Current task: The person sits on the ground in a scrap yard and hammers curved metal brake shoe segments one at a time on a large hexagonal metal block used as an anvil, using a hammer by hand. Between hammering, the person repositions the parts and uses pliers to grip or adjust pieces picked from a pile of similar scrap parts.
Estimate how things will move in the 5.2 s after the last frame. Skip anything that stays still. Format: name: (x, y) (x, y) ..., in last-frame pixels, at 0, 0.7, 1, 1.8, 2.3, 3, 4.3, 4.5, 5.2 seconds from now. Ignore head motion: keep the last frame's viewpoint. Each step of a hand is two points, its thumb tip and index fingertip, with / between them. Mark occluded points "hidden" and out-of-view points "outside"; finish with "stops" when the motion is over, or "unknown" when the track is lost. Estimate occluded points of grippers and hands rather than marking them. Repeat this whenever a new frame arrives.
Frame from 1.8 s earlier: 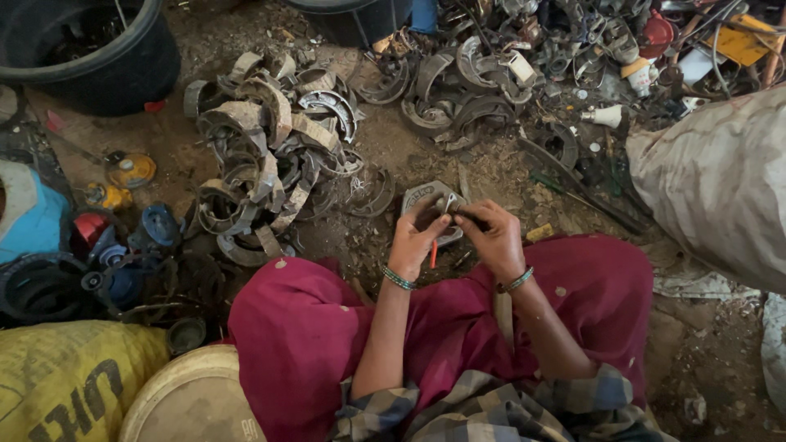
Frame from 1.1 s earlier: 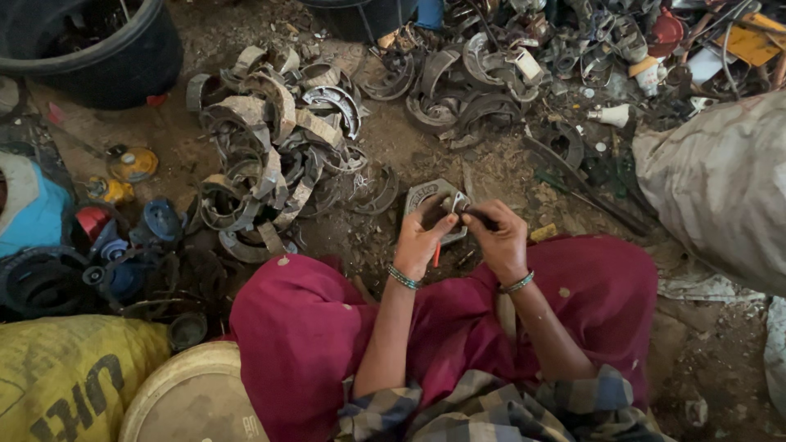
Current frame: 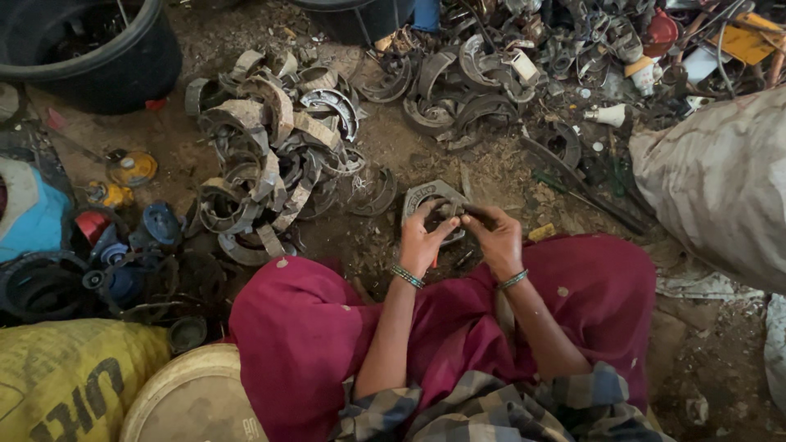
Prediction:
small silver metal flange: (452, 212) (445, 213) (429, 214) (421, 201) (441, 222) (395, 211) (420, 213) (418, 208) (432, 219)
small dark scrap piece: (472, 215) (470, 218) (470, 229) (494, 227) (489, 231) hidden hidden hidden hidden
left hand: (455, 219)/(448, 203) (452, 217)/(444, 201) (443, 211)/(434, 197) (410, 200)/(423, 202) (434, 210)/(444, 229) (394, 202)/(411, 210) (419, 220)/(420, 201) (421, 221)/(412, 194) (435, 232)/(430, 203)
right hand: (466, 219)/(468, 208) (466, 223)/(460, 217) (468, 222)/(470, 220) (511, 226)/(501, 220) (479, 241)/(476, 223) (420, 223)/(415, 214) (438, 220)/(434, 212) (445, 232)/(453, 206) (437, 251)/(436, 221)

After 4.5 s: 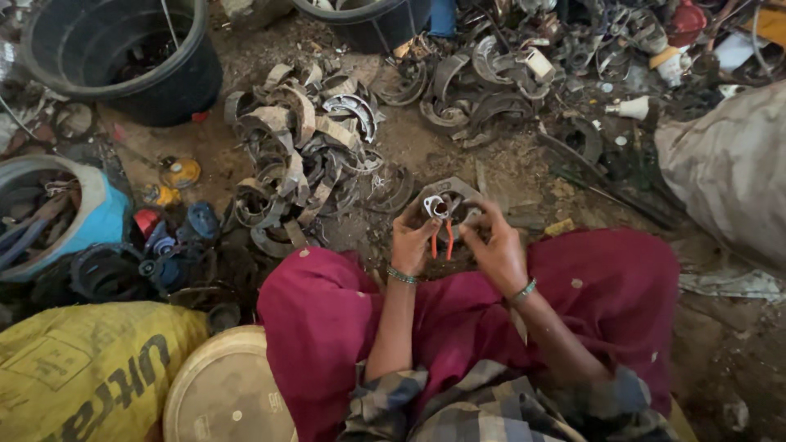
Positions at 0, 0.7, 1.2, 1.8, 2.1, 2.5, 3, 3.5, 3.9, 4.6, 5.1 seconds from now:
small silver metal flange: (437, 206) (450, 217) (451, 219) (457, 227) (431, 229) (432, 232) hidden hidden hidden hidden hidden
small dark scrap piece: hidden hidden hidden (477, 227) (554, 189) (664, 189) hidden hidden hidden hidden hidden
left hand: (439, 219)/(431, 193) (453, 230)/(449, 201) (451, 231)/(450, 205) (465, 239)/(460, 200) (453, 238)/(445, 201) (451, 233)/(445, 212) (452, 224)/(447, 216) (236, 54)/(236, 52) (400, 176)/(401, 170) (470, 268)/(472, 260) (477, 260)/(467, 256)
right hand: (462, 229)/(469, 203) (455, 248)/(455, 219) (456, 249)/(453, 222) (478, 228)/(477, 220) (576, 198)/(570, 203) (694, 190)/(668, 186) (554, 209)/(516, 199) (593, 204)/(577, 197) (568, 196)/(562, 188) (522, 227)/(525, 220) (522, 224)/(523, 215)

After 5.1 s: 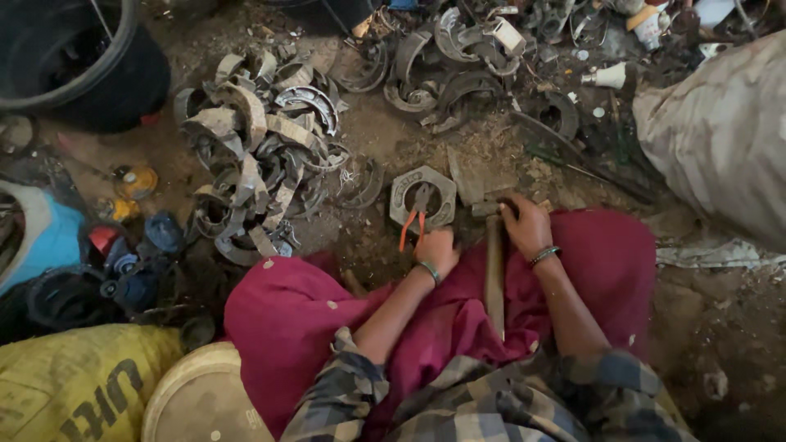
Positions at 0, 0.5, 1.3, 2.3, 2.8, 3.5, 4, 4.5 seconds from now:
orange-handled pliers: (415, 215) (415, 215) (415, 215) (414, 214) (411, 207) (478, 220) (550, 161) (540, 181)
left hand: (460, 244)/(450, 240) (448, 217)/(449, 213) (209, 115)/(229, 98) (421, 225)/(405, 212) (419, 211)/(401, 217) (458, 230)/(458, 228) (404, 193)/(397, 183) (379, 208)/(364, 190)
right hand: (502, 205)/(502, 196) (501, 199)/(501, 191) (500, 184)/(502, 174) (487, 207)/(487, 197) (486, 205)/(490, 194) (478, 220)/(476, 228) (552, 161)/(566, 149) (548, 172)/(559, 167)

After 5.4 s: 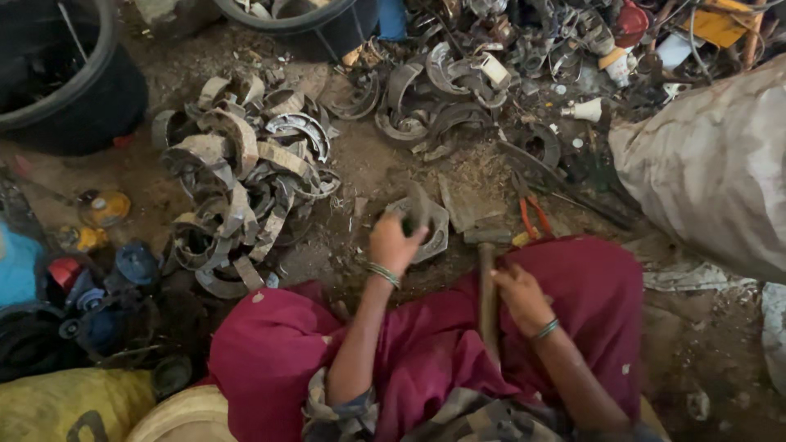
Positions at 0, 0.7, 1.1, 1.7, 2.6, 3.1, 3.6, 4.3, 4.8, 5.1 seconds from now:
wooden-handled hammer: (488, 289) (493, 284) (496, 264) (497, 256) (598, 219) (505, 250) (525, 225) (585, 216) (565, 230) (594, 226)
left hand: (426, 230)/(406, 223) (438, 257)/(429, 238) (438, 253)/(430, 243) (435, 251)/(429, 241) (437, 258)/(430, 247) (429, 249)/(425, 244) (431, 254)/(427, 249) (437, 258)/(430, 248) stops
right hand: (493, 271)/(493, 274) (480, 258)/(476, 261) (490, 269)/(512, 228) (489, 256)/(511, 227) (573, 237)/(599, 211) (492, 251)/(512, 231) (515, 236)/(516, 224) (545, 245)/(556, 235) (542, 245)/(562, 227) (512, 259)/(519, 244)

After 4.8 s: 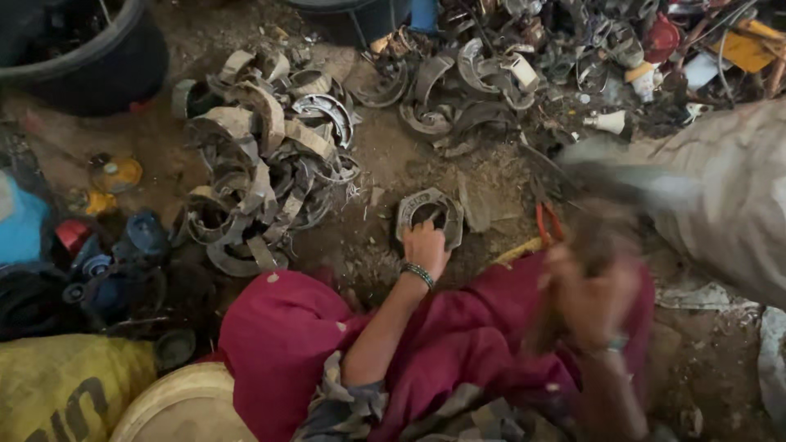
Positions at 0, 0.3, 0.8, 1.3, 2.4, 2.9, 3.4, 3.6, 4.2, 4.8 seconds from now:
wooden-handled hammer: (598, 236) (618, 238) (656, 226) (504, 250) (709, 244) (518, 253) (705, 254) (495, 268) (695, 260) (642, 235)
left hand: (446, 251)/(437, 241) (447, 257)/(438, 246) (445, 253)/(439, 240) (436, 243)/(435, 240) (441, 249)/(440, 244) (438, 237)/(438, 234) (447, 248)/(443, 242) (437, 243)/(436, 239) (441, 244)/(443, 225) (443, 242)/(442, 220)
right hand: (559, 251)/(581, 234) (522, 263)/(531, 248) (594, 238)/(607, 231) (491, 264)/(512, 245) (657, 228)/(649, 233) (503, 261)/(526, 244) (629, 251)/(659, 228) (482, 276)/(502, 255) (631, 253)/(671, 228) (587, 247)/(607, 238)

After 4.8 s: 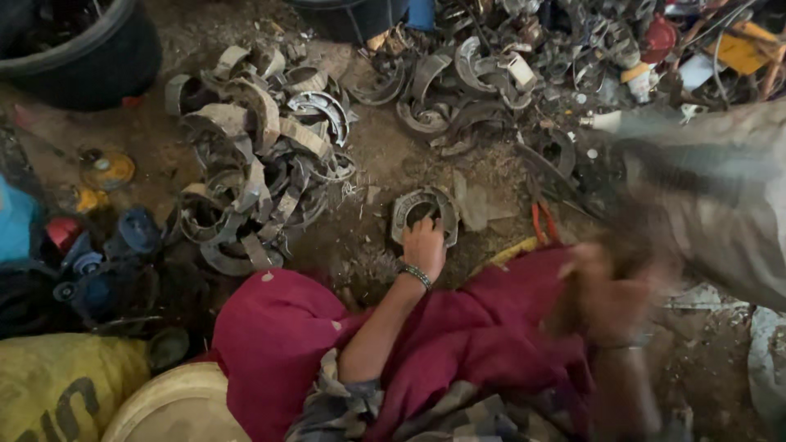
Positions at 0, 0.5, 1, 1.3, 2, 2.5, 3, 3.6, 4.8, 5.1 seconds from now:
wooden-handled hammer: (636, 233) (496, 268) (699, 265) (492, 270) (559, 245) (645, 244) (509, 261) (535, 255) (506, 270) (505, 271)
left hand: (440, 240)/(438, 218) (431, 237)/(429, 232) (443, 243)/(441, 224) (426, 238)/(418, 244) (441, 245)/(440, 232) (439, 240)/(440, 220) (433, 234)/(430, 234) (444, 244)/(442, 230) (438, 234)/(434, 218) (429, 202)/(421, 195)
right hand: (583, 245)/(602, 236) (484, 277)/(502, 254) (653, 258)/(670, 242) (480, 279)/(498, 259) (524, 260)/(537, 243) (591, 248)/(599, 246) (495, 270)/(513, 252) (511, 272)/(526, 256) (493, 270)/(496, 266) (493, 271)/(495, 268)

